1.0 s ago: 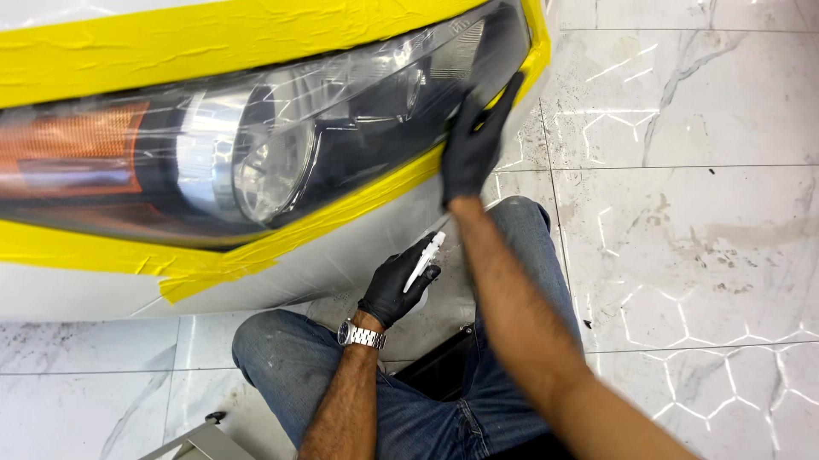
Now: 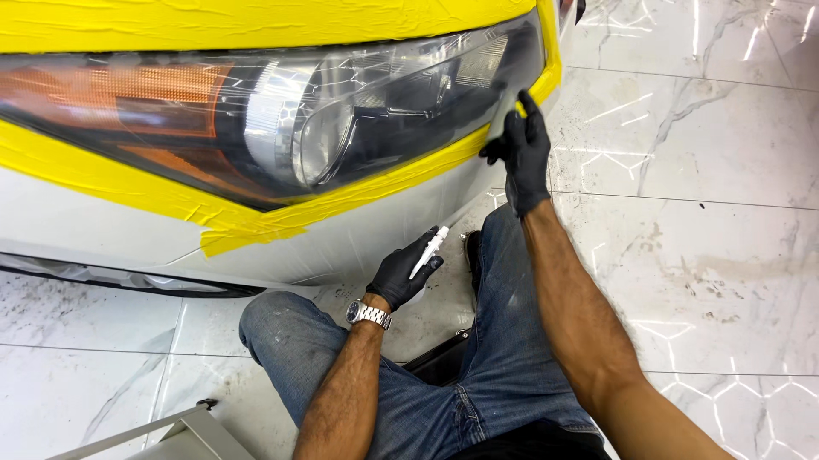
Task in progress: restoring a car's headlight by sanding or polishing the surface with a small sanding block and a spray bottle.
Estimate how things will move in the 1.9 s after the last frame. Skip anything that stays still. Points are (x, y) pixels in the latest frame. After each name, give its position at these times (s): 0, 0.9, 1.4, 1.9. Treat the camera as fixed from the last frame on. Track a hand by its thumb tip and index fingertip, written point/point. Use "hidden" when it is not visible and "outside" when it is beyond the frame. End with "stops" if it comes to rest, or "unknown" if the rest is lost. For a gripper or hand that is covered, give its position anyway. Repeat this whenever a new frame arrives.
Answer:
small gray-green sanding block: (502, 112) (490, 198) (477, 198) (469, 200)
spray bottle with white nozzle: (426, 259) (424, 297) (422, 310) (412, 313)
left hand: (438, 263)/(436, 230) (438, 293)/(431, 281) (430, 311)/(426, 297) (418, 322)/(408, 302)
right hand: (513, 114)/(529, 90) (497, 201)/(478, 187) (491, 197)/(473, 184) (480, 195)/(469, 184)

